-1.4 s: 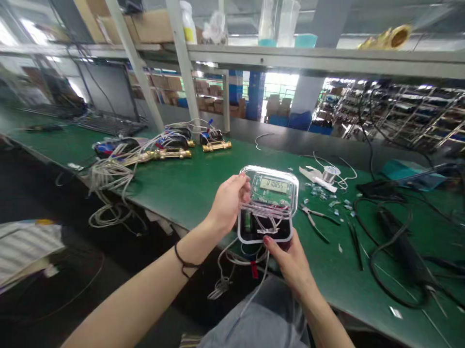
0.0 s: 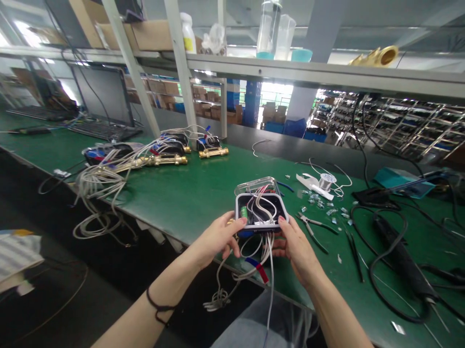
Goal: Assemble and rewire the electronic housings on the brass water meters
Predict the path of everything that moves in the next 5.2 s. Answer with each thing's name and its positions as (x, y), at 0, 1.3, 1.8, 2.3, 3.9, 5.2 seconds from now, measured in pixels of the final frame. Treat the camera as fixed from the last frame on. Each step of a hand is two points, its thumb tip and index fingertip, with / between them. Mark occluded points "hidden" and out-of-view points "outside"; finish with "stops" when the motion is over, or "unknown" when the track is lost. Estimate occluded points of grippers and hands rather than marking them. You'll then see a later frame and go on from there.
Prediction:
brass water meter with black housing and cables: (260, 213) (264, 231) (264, 231) (256, 211) (269, 240) (261, 232)
clear plastic lid with display board: (256, 186) (259, 196) (261, 199) (245, 186) (252, 205) (257, 212)
left hand: (248, 221)/(245, 217) (246, 206)/(242, 226) (286, 262)/(280, 241) (256, 219)/(253, 222) (254, 234)/(255, 204) (244, 268)/(255, 254)
right hand: (279, 217)/(275, 214) (288, 219)/(283, 236) (290, 223)/(279, 234) (305, 230)/(302, 228) (294, 244)/(288, 234) (343, 226)/(339, 218)

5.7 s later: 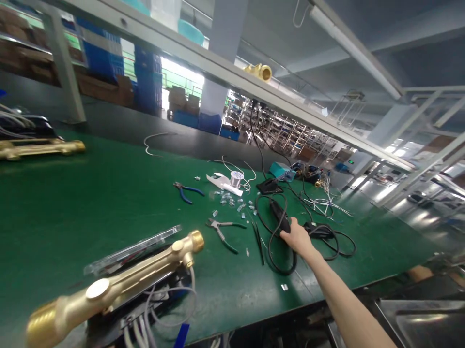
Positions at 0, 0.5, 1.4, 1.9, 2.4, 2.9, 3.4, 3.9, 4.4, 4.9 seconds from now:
brass water meter with black housing and cables: (131, 295) (131, 295) (131, 295) (131, 295) (131, 295) (129, 293) (127, 296) (122, 298) (120, 295) (126, 291)
black corded electric screwdriver: (282, 218) (352, 218) (289, 282) (239, 297) (121, 333) (77, 312) outside hidden hidden hidden
right hand: (284, 223)/(288, 219) (315, 232)/(312, 219) (307, 248)/(283, 236) unknown

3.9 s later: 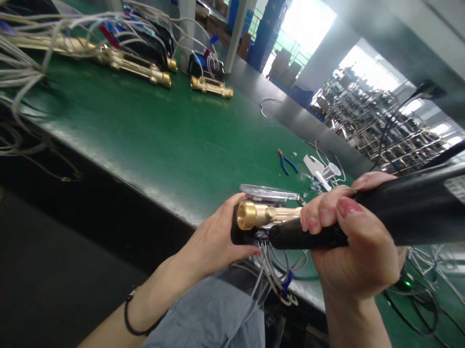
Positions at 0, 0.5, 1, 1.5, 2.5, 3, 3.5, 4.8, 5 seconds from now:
black corded electric screwdriver: (378, 215) (414, 233) (421, 238) (413, 224) outside (405, 248) (366, 244) (381, 248) (381, 248)
black tweezers: (338, 246) (338, 246) (338, 246) (338, 246) (338, 246) (338, 246) (338, 246) (337, 237) (352, 240)
left hand: (254, 249)/(246, 197) (261, 249)/(265, 239) (263, 241)/(264, 240) (262, 252)/(270, 248) (261, 241)/(267, 237) unknown
right hand: (339, 201)/(364, 193) (357, 214)/(385, 201) (362, 217)/(394, 203) (354, 207)/(375, 201) outside (405, 221)/(401, 231) (365, 229)/(371, 234) (338, 247)/(338, 256) (352, 255)/(350, 264)

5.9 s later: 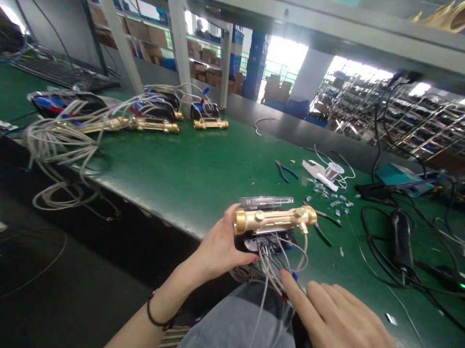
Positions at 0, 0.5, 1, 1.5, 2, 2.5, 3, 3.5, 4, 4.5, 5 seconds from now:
black tweezers: (278, 263) (284, 263) (275, 270) (274, 267) (270, 272) (274, 268) (265, 266) (260, 273) (265, 269) (265, 263) (278, 247)
left hand: (255, 257)/(241, 204) (257, 254)/(255, 215) (255, 251)/(255, 216) (255, 251)/(257, 218) (253, 251)/(256, 219) (256, 250)/(254, 217) (255, 250)/(257, 216) (251, 249)/(260, 218) (254, 249)/(258, 215) (256, 250)/(258, 216) (256, 249)/(251, 217)
right hand: (309, 299)/(286, 276) (312, 293)/(285, 274) (285, 308)/(272, 272) (282, 312)/(277, 276) (283, 318)/(270, 289) (298, 319)/(282, 279) (280, 323)/(273, 280) (260, 297)/(263, 276) (266, 307)/(268, 274) (272, 307)/(272, 263) (289, 274)/(287, 273)

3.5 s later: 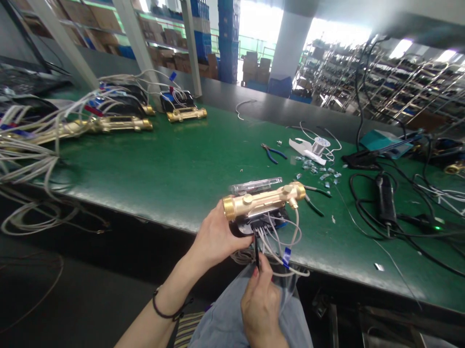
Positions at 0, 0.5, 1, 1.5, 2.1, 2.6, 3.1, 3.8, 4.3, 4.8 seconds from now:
black tweezers: (257, 253) (262, 249) (260, 243) (268, 226) (272, 234) (284, 230) (286, 230) (288, 232) (319, 226) (348, 220)
left hand: (246, 233)/(251, 202) (249, 233)/(248, 200) (251, 234)/(248, 201) (251, 232)/(242, 203) (240, 233)/(251, 228) (257, 228)/(275, 221) (270, 217)/(273, 214) (263, 206)/(261, 212) (217, 164)/(212, 162) (215, 174)/(210, 180)
right hand: (260, 274)/(260, 255) (266, 282)/(264, 253) (271, 280)/(266, 242) (283, 249)/(281, 248) (290, 264)/(274, 240) (291, 262)/(276, 236) (297, 264)/(279, 236) (300, 263)/(285, 235) unknown

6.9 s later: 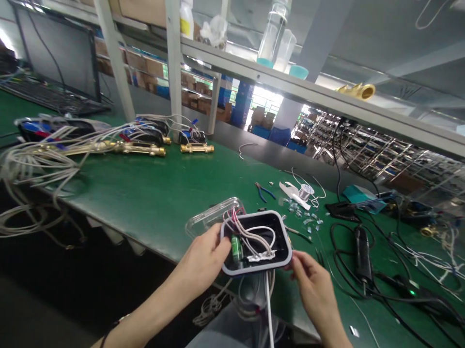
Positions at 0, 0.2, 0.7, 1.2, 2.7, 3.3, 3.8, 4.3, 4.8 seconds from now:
brass water meter with black housing and cables: (256, 245) (256, 251) (251, 252) (253, 254) (262, 251) (266, 259) (268, 258) (271, 261) (273, 263)
clear plastic lid with display board: (214, 217) (221, 216) (242, 226) stops
left hand: (230, 237)/(235, 238) (231, 240)/(238, 231) (233, 237)/(233, 228) (246, 240)/(246, 246) (282, 284)/(282, 232) (284, 274)/(286, 234) (288, 280)/(287, 235) (276, 266)/(286, 237) (287, 279)/(291, 241)
right hand: (292, 254)/(286, 255) (295, 244)/(289, 241) (266, 249)/(265, 251) (266, 249)/(265, 252) (294, 243)/(280, 261) (299, 270)/(283, 293) (319, 262)/(300, 281) (284, 278)/(266, 301) (321, 281)/(309, 320)

